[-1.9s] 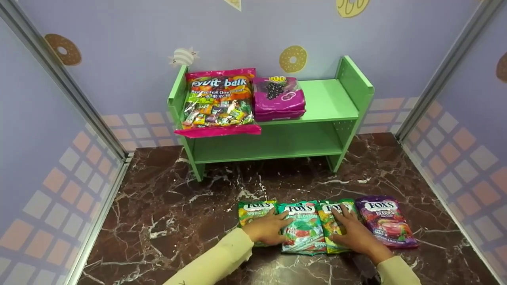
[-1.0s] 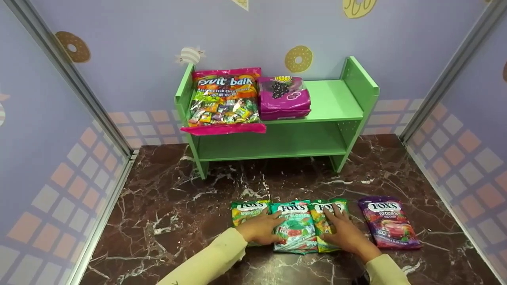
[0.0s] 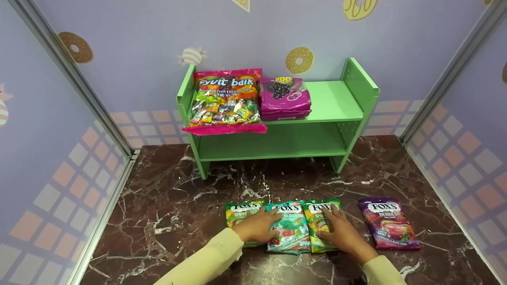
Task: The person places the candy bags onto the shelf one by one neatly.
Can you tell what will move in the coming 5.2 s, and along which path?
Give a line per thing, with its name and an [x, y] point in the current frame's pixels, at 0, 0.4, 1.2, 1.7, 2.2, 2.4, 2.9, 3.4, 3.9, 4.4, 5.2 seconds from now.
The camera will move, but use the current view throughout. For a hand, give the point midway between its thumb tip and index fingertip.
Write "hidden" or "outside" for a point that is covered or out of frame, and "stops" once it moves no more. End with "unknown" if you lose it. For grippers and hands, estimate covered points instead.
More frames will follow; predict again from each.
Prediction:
purple Fox's berries candy bag: [389, 223] [389, 223] [389, 223] [386, 223] [387, 222] [386, 222] [385, 221] [384, 221] [384, 221] [384, 220] [378, 206]
left hand: [280, 220] [294, 219] [321, 214] [337, 217] [350, 221] [358, 224] [366, 228] [373, 231] [376, 232] [378, 231] [370, 219]
right hand: [316, 216] [333, 211] [370, 212] [383, 215] [390, 215] [390, 215] [392, 216] [392, 216] [396, 216] [399, 214] [390, 202]

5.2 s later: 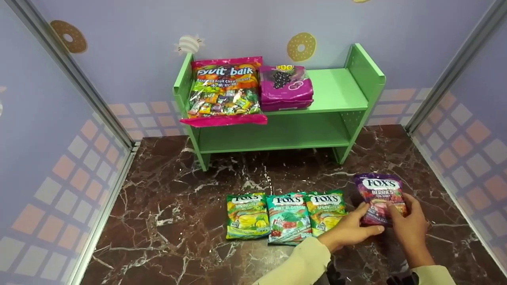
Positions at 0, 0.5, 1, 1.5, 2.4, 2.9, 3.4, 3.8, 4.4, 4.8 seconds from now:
purple Fox's berries candy bag: [382, 199] [379, 190] [375, 183] [372, 171] [364, 152] [357, 141] [351, 135] [347, 128] [343, 121] [342, 115]
left hand: [373, 211] [370, 202] [366, 195] [362, 187] [353, 168] [346, 156] [340, 149] [336, 141] [331, 132] [329, 125]
right hand: [394, 194] [389, 185] [384, 179] [380, 170] [369, 152] [357, 149] [350, 147] [346, 140] [342, 132] [341, 126]

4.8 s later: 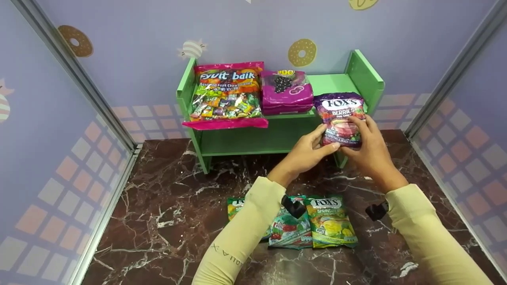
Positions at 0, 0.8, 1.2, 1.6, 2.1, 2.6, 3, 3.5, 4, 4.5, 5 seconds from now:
purple Fox's berries candy bag: [341, 120] [340, 112] [338, 108] [337, 106] [335, 102] stops
left hand: [329, 129] [326, 128] [321, 133] [314, 144] [298, 162] [279, 176] [265, 183] [252, 194] [247, 197] [240, 199] [236, 201]
right hand: [341, 130] [342, 120] [341, 115] [337, 112] [336, 110] [333, 107] [332, 106] [332, 104] [331, 106] [338, 111] [326, 132]

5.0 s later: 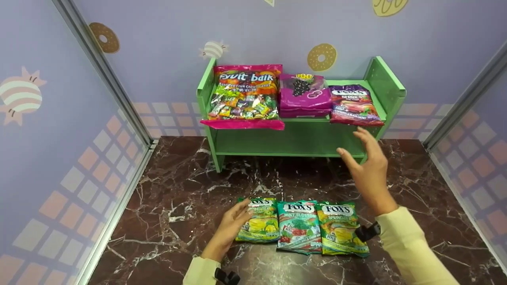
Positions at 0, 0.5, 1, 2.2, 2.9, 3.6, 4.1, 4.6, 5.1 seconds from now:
green and yellow Fox's candy bag: [257, 220] [257, 220] [257, 220] [251, 218] [249, 218] [247, 217] [248, 216] [248, 213] [248, 208]
left hand: [248, 201] [245, 203] [243, 204] [242, 208] [239, 210] [240, 219] [242, 221] [243, 217] [243, 211]
right hand: [343, 138] [326, 157] [303, 177] [267, 210] [260, 216] [257, 223] [257, 221] [257, 218] [257, 212]

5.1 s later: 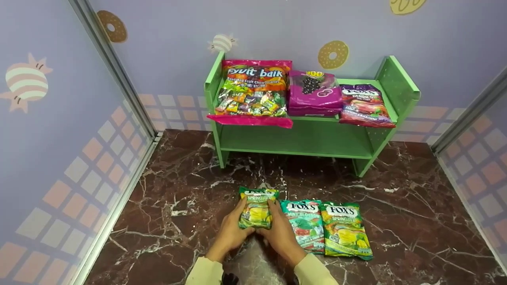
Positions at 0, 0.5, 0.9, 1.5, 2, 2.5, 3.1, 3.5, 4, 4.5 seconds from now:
green and yellow Fox's candy bag: [257, 208] [260, 198] [262, 189] [264, 178] [266, 172] [266, 167] [268, 158] [268, 156] stops
left hand: [247, 208] [249, 198] [250, 189] [255, 179] [255, 172] [256, 167] [258, 157] [258, 155] [259, 152] [259, 149]
right hand: [260, 210] [262, 199] [264, 191] [268, 180] [269, 173] [269, 168] [270, 158] [270, 157] stops

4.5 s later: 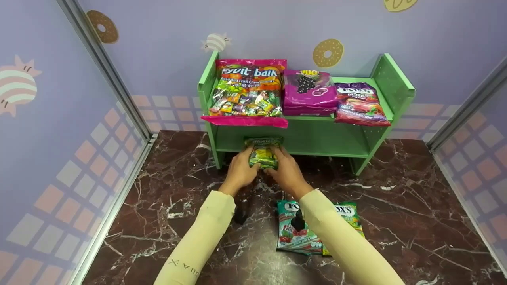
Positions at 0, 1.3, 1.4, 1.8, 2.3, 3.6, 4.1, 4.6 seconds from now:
green and yellow Fox's candy bag: [264, 153] [256, 147] [255, 147] [253, 144] [251, 142] [239, 140] stops
left hand: [254, 150] [242, 174] [245, 180] [256, 197] [263, 205] [272, 215] [273, 217] [275, 218]
right hand: [264, 154] [260, 147] [260, 147] [258, 146] [254, 145] [244, 143] [245, 142] [255, 143]

